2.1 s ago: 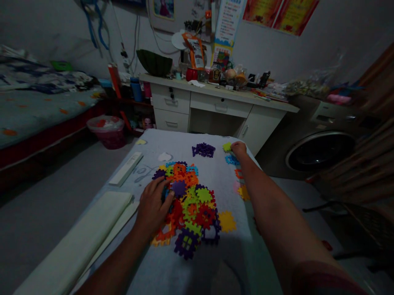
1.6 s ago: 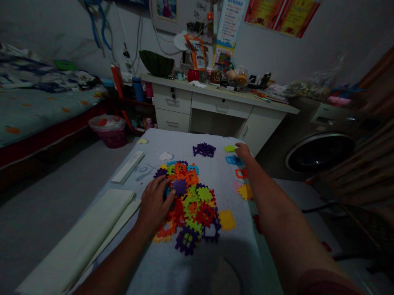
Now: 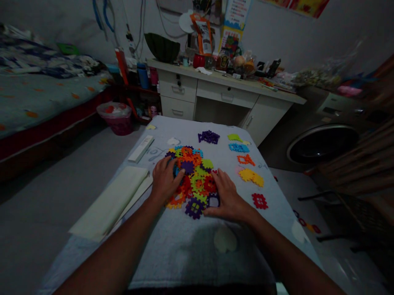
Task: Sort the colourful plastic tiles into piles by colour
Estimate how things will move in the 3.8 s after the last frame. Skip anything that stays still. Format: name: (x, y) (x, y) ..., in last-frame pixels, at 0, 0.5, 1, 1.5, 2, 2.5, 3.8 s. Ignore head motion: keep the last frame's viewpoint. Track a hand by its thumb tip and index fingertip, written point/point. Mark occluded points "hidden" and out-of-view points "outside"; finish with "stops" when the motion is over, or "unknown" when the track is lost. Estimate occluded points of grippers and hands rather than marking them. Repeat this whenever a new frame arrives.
heap of mixed colourful tiles: (191, 179) (189, 174) (187, 169) (186, 169) (184, 169) (187, 171) (187, 171)
purple window-pattern tile: (195, 208) (192, 194) (194, 173) (194, 177) (195, 177) (207, 163) (209, 136)
lime green plastic tile: (207, 164) (207, 164) (204, 155) stops
left hand: (182, 169)/(178, 160) (181, 167)/(178, 160) (179, 166)/(178, 159) (173, 160)/(175, 154) (167, 151)/(168, 146) (172, 150)/(170, 147) (174, 149)/(175, 146)
right hand: (205, 212)/(211, 173) (194, 202)/(200, 171) (193, 181)/(198, 159) (197, 181)/(196, 168) (197, 180)/(196, 172) (210, 162)/(211, 163) (213, 147)/(211, 145)

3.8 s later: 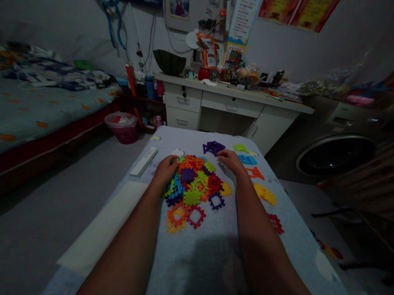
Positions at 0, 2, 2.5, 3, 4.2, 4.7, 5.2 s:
lime green plastic tile: (209, 167) hidden (245, 149) stops
dark purple plastic tile: (207, 171) (207, 171) (207, 171) (207, 169) (215, 145) stops

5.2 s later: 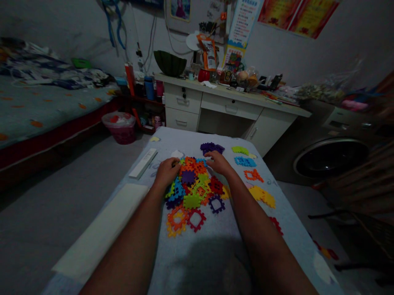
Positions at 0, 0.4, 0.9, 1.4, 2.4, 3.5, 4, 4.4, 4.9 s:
orange plastic tile: (200, 167) (201, 167) (226, 157) (261, 174) stops
light blue plastic tile: (201, 161) (201, 161) (201, 161) (201, 161) (201, 161) (241, 151) (251, 155) (251, 162) (255, 163)
right hand: (207, 163)/(203, 157) (206, 169)/(202, 165) (230, 158)/(231, 155) (265, 174)/(266, 173) (217, 163)/(212, 160) (245, 153)/(243, 149) (252, 154)/(252, 152) (257, 161)/(255, 159) (225, 166)/(222, 163)

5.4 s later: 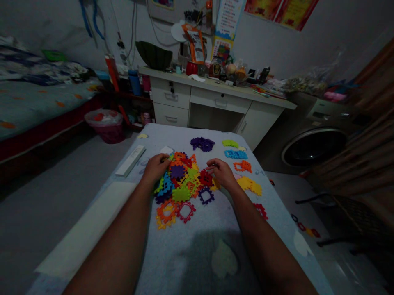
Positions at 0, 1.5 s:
red plastic tile: (206, 178) (244, 180)
right hand: (213, 171)/(207, 165) (245, 173)/(244, 170)

